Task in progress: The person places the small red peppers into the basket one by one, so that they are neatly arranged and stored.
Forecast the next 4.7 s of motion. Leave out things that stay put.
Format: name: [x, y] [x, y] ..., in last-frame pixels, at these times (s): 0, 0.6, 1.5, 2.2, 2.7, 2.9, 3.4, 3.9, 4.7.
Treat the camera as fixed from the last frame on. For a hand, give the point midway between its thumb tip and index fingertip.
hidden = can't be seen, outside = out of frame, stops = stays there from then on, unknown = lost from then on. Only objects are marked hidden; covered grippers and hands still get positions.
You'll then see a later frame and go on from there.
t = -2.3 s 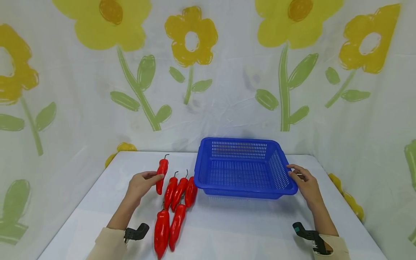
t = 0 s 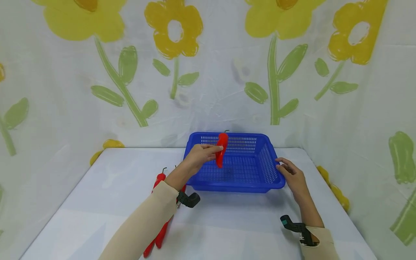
small red pepper: [221, 149] [237, 150] [250, 157] [252, 162] [257, 167] [259, 169] stops
left hand: [219, 149] [235, 149] [248, 156] [251, 162] [256, 166] [257, 167] [259, 160] [251, 158] [225, 155]

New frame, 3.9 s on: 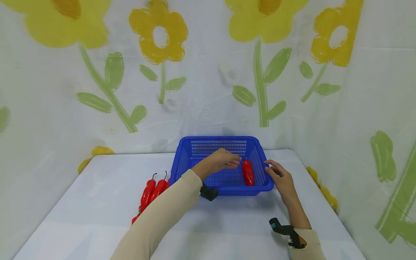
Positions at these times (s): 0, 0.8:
left hand: [239, 161] [214, 158]

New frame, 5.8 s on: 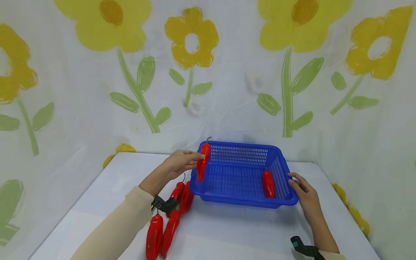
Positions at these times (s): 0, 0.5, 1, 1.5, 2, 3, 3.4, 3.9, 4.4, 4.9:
small red pepper: [203, 161] [219, 157] [235, 155] [246, 160] [252, 164] [257, 176] [257, 179] [258, 182] stops
left hand: [201, 157] [217, 152] [232, 151] [245, 156] [250, 160] [257, 172] [256, 175] [256, 174] [257, 164] [240, 167]

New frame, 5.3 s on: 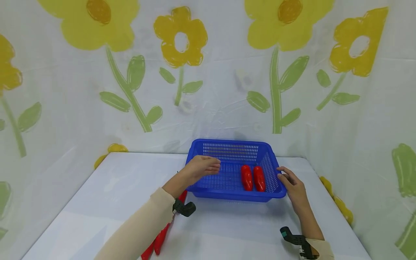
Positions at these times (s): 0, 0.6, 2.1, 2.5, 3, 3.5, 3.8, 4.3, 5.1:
small red pepper: [168, 194] [168, 194] [168, 194] [168, 194] [167, 195] [166, 193] [166, 187] [162, 182] [169, 170]
left hand: [218, 163] [198, 164] [162, 182] [164, 188] [166, 193] [166, 190] [164, 184] [161, 179] [167, 165]

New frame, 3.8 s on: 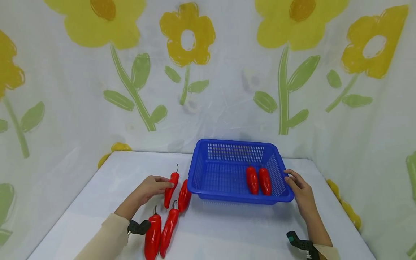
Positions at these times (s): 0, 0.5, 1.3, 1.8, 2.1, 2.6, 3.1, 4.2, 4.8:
small red pepper: [171, 188] [167, 184] [174, 172] [187, 166] [197, 161] [213, 157] [227, 156] [241, 170] [241, 175]
left hand: [168, 185] [165, 180] [172, 167] [185, 161] [196, 157] [211, 153] [226, 152] [240, 166] [239, 171]

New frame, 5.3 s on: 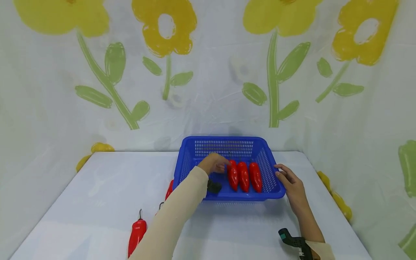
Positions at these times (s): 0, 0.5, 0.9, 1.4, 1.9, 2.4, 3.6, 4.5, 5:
small red pepper: [170, 190] [170, 190] [170, 190] [170, 190] [170, 190] [170, 190] [166, 203] [163, 196] [156, 186]
left hand: [226, 164] [229, 155] [215, 154] [193, 154] [172, 163] [167, 174] [169, 192] [163, 188] [156, 177]

